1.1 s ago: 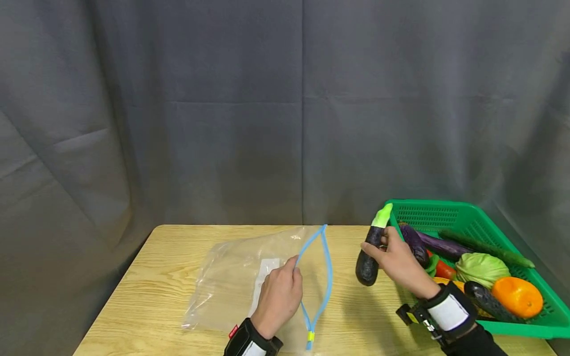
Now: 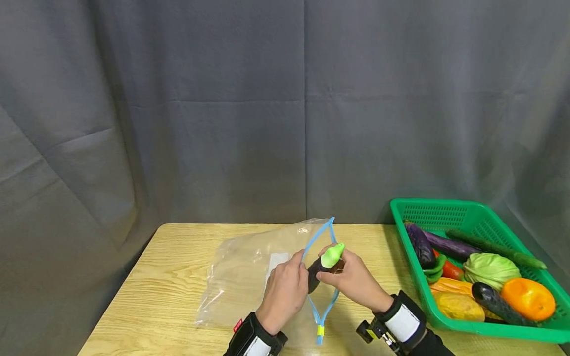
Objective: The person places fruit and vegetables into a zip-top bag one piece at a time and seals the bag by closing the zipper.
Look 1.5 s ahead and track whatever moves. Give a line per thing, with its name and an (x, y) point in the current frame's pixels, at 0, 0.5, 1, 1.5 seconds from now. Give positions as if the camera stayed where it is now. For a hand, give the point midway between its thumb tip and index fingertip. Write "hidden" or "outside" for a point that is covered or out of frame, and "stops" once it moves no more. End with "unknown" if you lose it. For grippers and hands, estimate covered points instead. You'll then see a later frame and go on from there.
slim dark eggplant with bright green stem: (320, 268) (312, 281) (271, 286) (265, 281)
right hand: (316, 260) (311, 278) (302, 280) (302, 280)

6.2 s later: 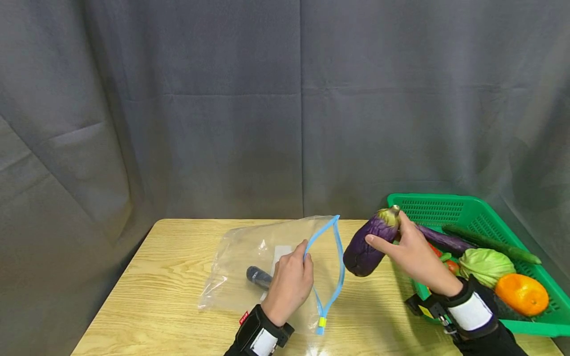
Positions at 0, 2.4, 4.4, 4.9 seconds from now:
small green chili peppers: (447, 259) (447, 259) (428, 266) (426, 264)

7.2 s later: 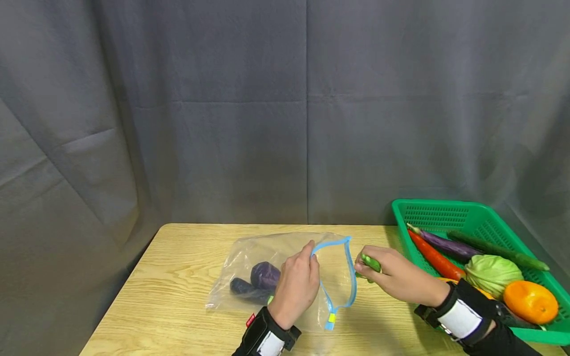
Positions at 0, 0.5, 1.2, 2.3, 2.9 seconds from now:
small green chili peppers: (370, 265) (335, 266) (323, 263) (275, 265) (275, 265)
right hand: (354, 264) (323, 263) (311, 264) (307, 266) (365, 251)

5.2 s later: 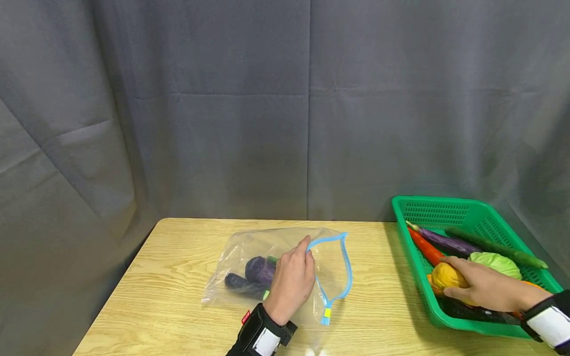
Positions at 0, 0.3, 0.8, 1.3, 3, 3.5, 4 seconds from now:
clear zip-top bag with blue zipper: (276, 274) (276, 273) (275, 273) (275, 273) (281, 275) (281, 274) (294, 273)
yellow potato: (451, 279) (436, 267) (354, 259) (328, 272) (287, 242) (264, 250) (264, 250)
right hand: (429, 271) (419, 263) (353, 263) (322, 263) (309, 256) unknown

